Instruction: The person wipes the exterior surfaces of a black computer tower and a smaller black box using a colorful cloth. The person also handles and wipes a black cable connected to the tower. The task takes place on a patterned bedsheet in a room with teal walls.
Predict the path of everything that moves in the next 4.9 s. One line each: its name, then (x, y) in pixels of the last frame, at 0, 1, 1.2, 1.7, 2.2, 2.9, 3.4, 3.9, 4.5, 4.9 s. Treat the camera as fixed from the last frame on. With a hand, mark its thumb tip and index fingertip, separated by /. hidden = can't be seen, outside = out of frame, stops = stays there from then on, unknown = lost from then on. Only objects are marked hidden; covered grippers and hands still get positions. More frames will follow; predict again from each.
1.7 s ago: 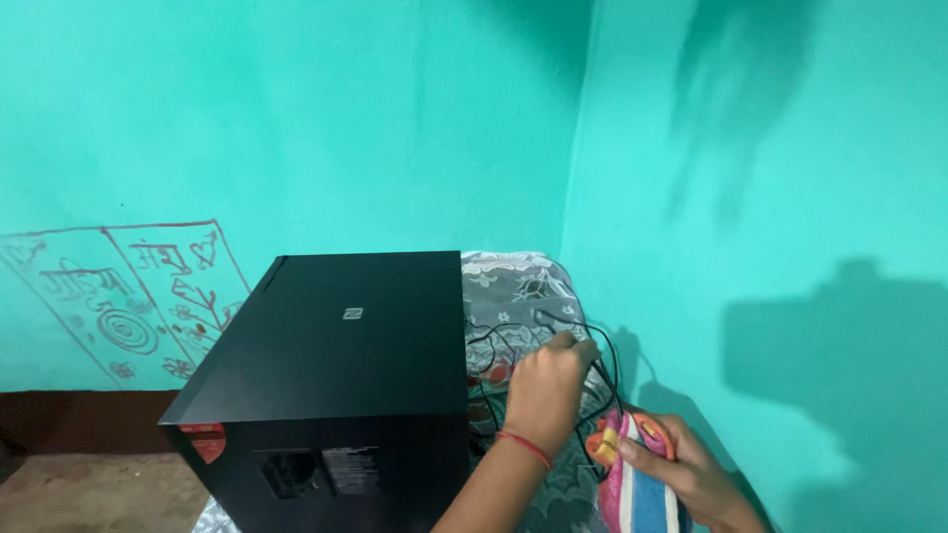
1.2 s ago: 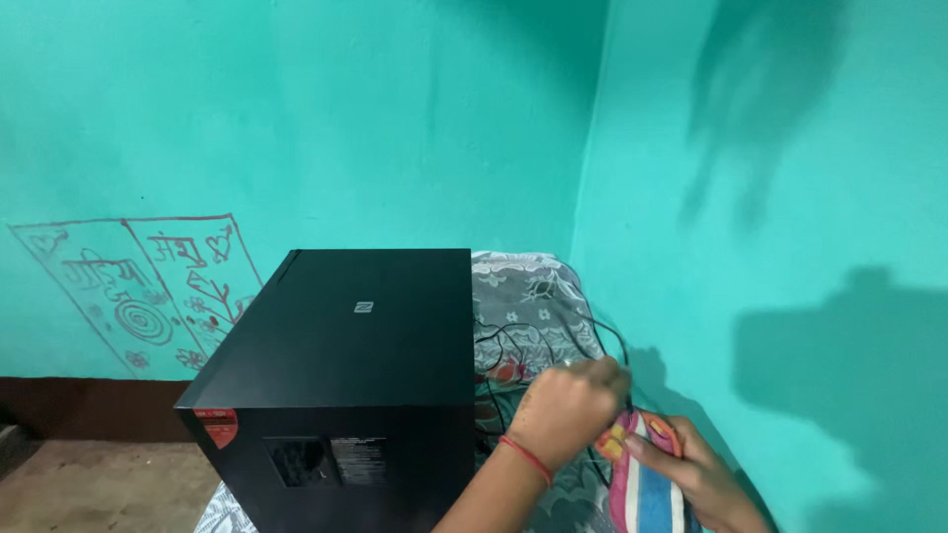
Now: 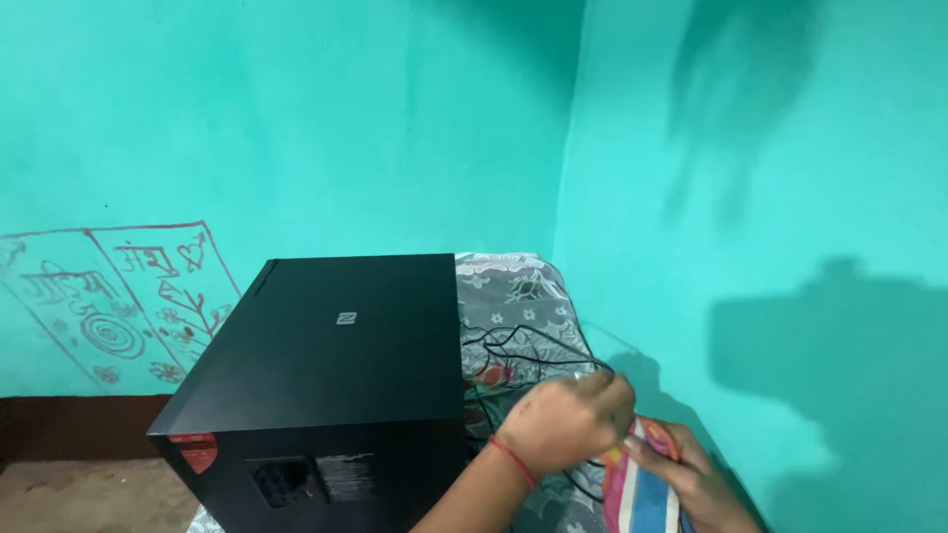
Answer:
colorful striped cloth: (641, 477) (652, 479) (658, 478) (664, 478) (665, 482) (649, 483) (628, 470) (640, 458) (650, 443) (621, 466)
thick black power cable: (595, 366) (623, 354) (627, 368) (642, 367) (637, 346) (610, 352) (633, 341) (587, 344) (606, 346) (628, 341)
left hand: (609, 413)/(604, 410) (623, 352)/(631, 336) (622, 365)/(633, 308) (632, 365)/(654, 352) (650, 400)/(652, 390) (620, 401)/(641, 375) (605, 387)/(621, 403) (589, 397)/(610, 399) (628, 415)/(649, 407) (615, 403)/(638, 396)
right hand: (629, 439)/(617, 426) (641, 449)/(621, 446) (648, 440)/(631, 446) (660, 445)/(641, 432) (655, 438)/(642, 435) (627, 454)/(619, 456) (636, 430)/(627, 432) (659, 422)/(643, 416) (647, 430)/(638, 427) (618, 452)/(625, 424)

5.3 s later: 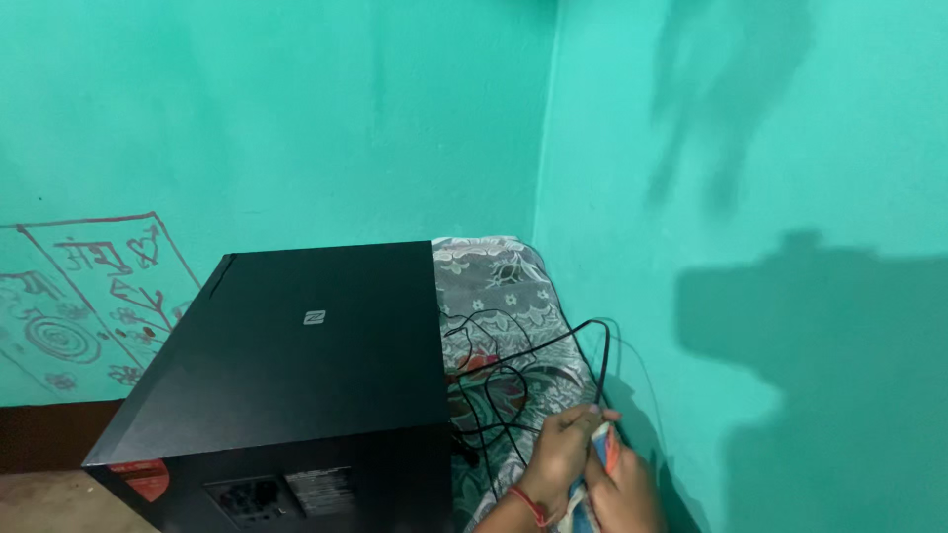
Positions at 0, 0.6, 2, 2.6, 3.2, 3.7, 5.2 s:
colorful striped cloth: (598, 462) (603, 465) (531, 476) (478, 401) (524, 456) (518, 482) outside
thick black power cable: (604, 338) (584, 363) hidden hidden (581, 356) (583, 359) (576, 385)
left hand: (593, 414)/(615, 425) (571, 442)/(567, 430) unknown
right hand: (587, 447)/(585, 434) (599, 455)/(639, 424) (526, 459)/(527, 470) (462, 413)/(463, 381) (515, 440)/(524, 435) (504, 458)/(502, 472) outside

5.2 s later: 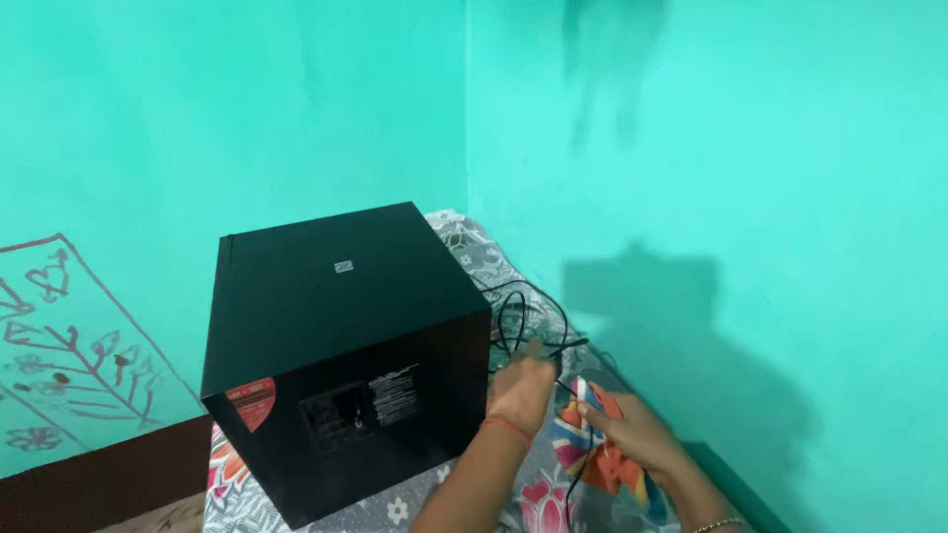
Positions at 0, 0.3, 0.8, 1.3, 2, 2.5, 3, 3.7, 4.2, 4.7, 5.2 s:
colorful striped cloth: (598, 441) (606, 401) (591, 415) (623, 423) (560, 447) (585, 467) (550, 427) (549, 442) (610, 452) (622, 440) (553, 482)
thin black wire: (575, 444) (575, 425) (582, 425) (605, 435) (528, 433) (553, 401) (557, 333) (549, 387) (585, 403) (623, 392) (590, 403)
left hand: (538, 382)/(541, 382) (559, 383)/(567, 377) (552, 366)/(552, 367) (576, 378)/(589, 367) (524, 394)/(532, 386) (525, 385)/(546, 373) (523, 306)/(532, 302) (509, 358)/(527, 355) (544, 366)/(551, 366) (600, 367)/(599, 364) (563, 357)/(574, 361)
right hand: (581, 402)/(570, 410) (633, 354)/(602, 364) (576, 382)/(570, 390) (611, 395)/(602, 374) (541, 415)/(549, 424) (563, 434)/(575, 443) (539, 397)/(551, 393) (534, 452)/(559, 444) (597, 462)/(619, 449) (604, 457)/(632, 454) (522, 449)/(555, 483)

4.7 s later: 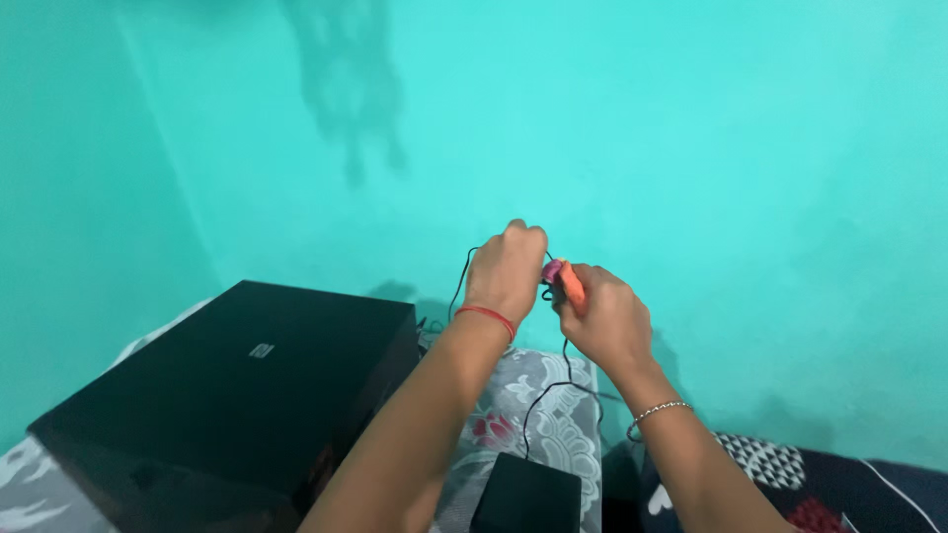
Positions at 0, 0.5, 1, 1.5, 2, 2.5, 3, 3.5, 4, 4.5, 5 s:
colorful striped cloth: (564, 284) (550, 333) (550, 372) (546, 309) (563, 347) (582, 289) (580, 316) (588, 282) (549, 353) (582, 364) (621, 362)
thin black wire: (550, 264) (548, 273) (500, 289) (515, 283) (506, 255) (557, 325) (559, 243) (561, 314) (549, 294) (537, 354) (561, 277)
left hand: (530, 262)/(528, 261) (528, 257)/(530, 258) (446, 233)/(462, 226) (521, 252)/(529, 250) (457, 197)/(465, 195) (551, 270)/(552, 270) (512, 195)/(518, 198) (556, 271)/(558, 272) (547, 264)/(548, 263) (500, 349)/(505, 349) (531, 254)/(536, 256)
right hand: (563, 298)/(572, 286) (525, 332)/(546, 338) (537, 365)/(553, 372) (528, 295)/(528, 286) (545, 343)/(541, 342) (573, 293)/(580, 275) (569, 321)/(577, 301) (571, 282)/(585, 260) (538, 362)/(532, 336) (569, 359)/(570, 335) (614, 335)/(617, 332)

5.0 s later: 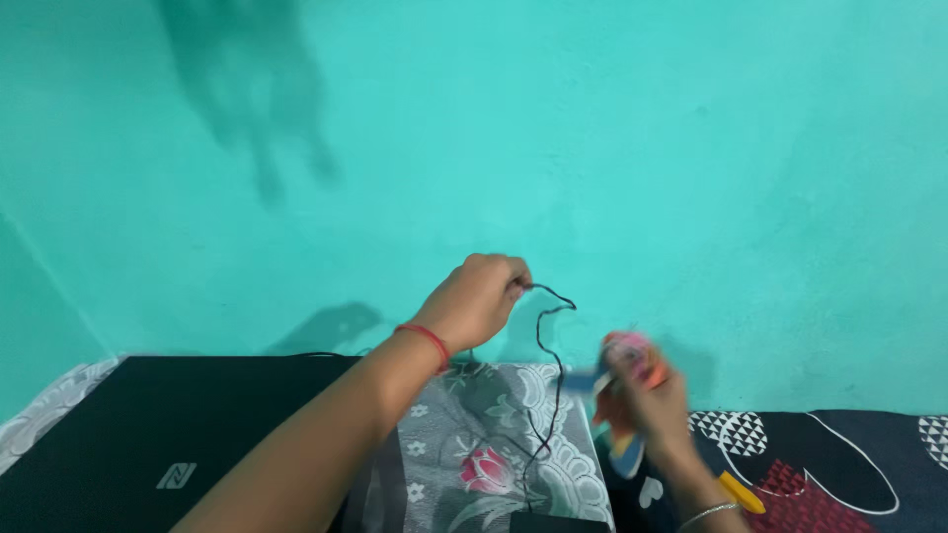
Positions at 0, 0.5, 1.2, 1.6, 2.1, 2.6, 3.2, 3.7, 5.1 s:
colorful striped cloth: (622, 385) (577, 339) (585, 420) (586, 386) (554, 450) (552, 406) (559, 468) (562, 456) outside
thin black wire: (560, 308) (559, 296) (526, 389) (569, 420) (512, 374) (545, 425) (508, 388) (495, 393) (498, 457)
left hand: (523, 284)/(527, 284) (528, 288)/(538, 283) (456, 330)/(488, 316) (560, 347)/(564, 340) (481, 322)/(485, 324) (531, 360)/(533, 350) (467, 359)/(469, 357) (529, 430)/(530, 430) outside
right hand: (612, 356)/(611, 349) (567, 341)/(559, 325) (561, 399)/(566, 403) (566, 371)/(565, 361) (535, 454)/(530, 453) (541, 378)/(536, 356) (538, 473)/(530, 470) (543, 474)/(540, 466) outside

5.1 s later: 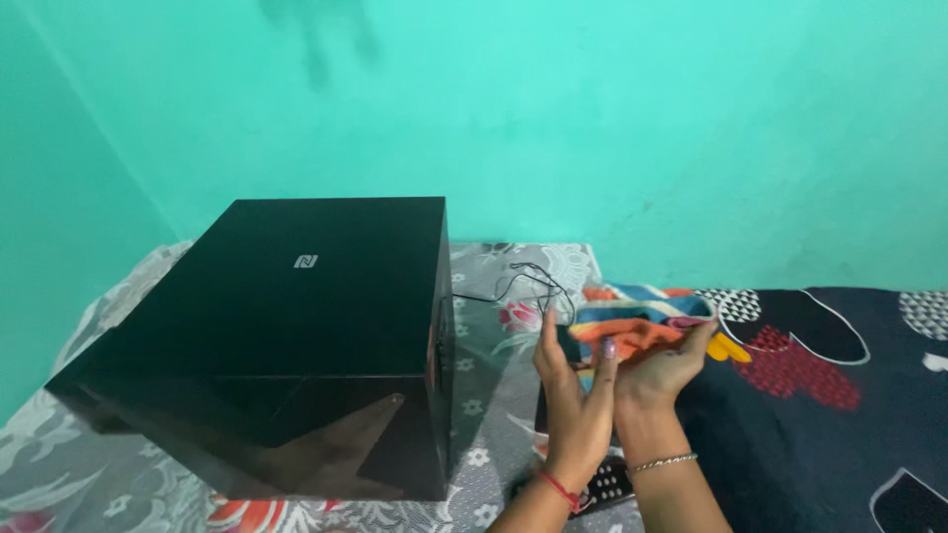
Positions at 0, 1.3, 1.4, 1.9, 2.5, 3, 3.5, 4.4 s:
colorful striped cloth: (634, 323) (586, 328) (586, 333) (565, 331) (582, 381) (573, 378) (594, 367) (574, 355)
left hand: (607, 345)/(548, 307) (579, 340)/(584, 308) (589, 348)/(587, 319) (566, 352)/(564, 315) (603, 392)/(606, 365) (578, 392)/(580, 376) (600, 377)/(609, 345) (603, 372)/(609, 363)
right hand: (719, 323)/(659, 284) (589, 400)/(631, 323) (591, 403)/(624, 321) (557, 402)/(593, 325) (553, 408)/(546, 372) (558, 411)/(581, 322) (556, 412)/(569, 336) (553, 412)/(556, 353)

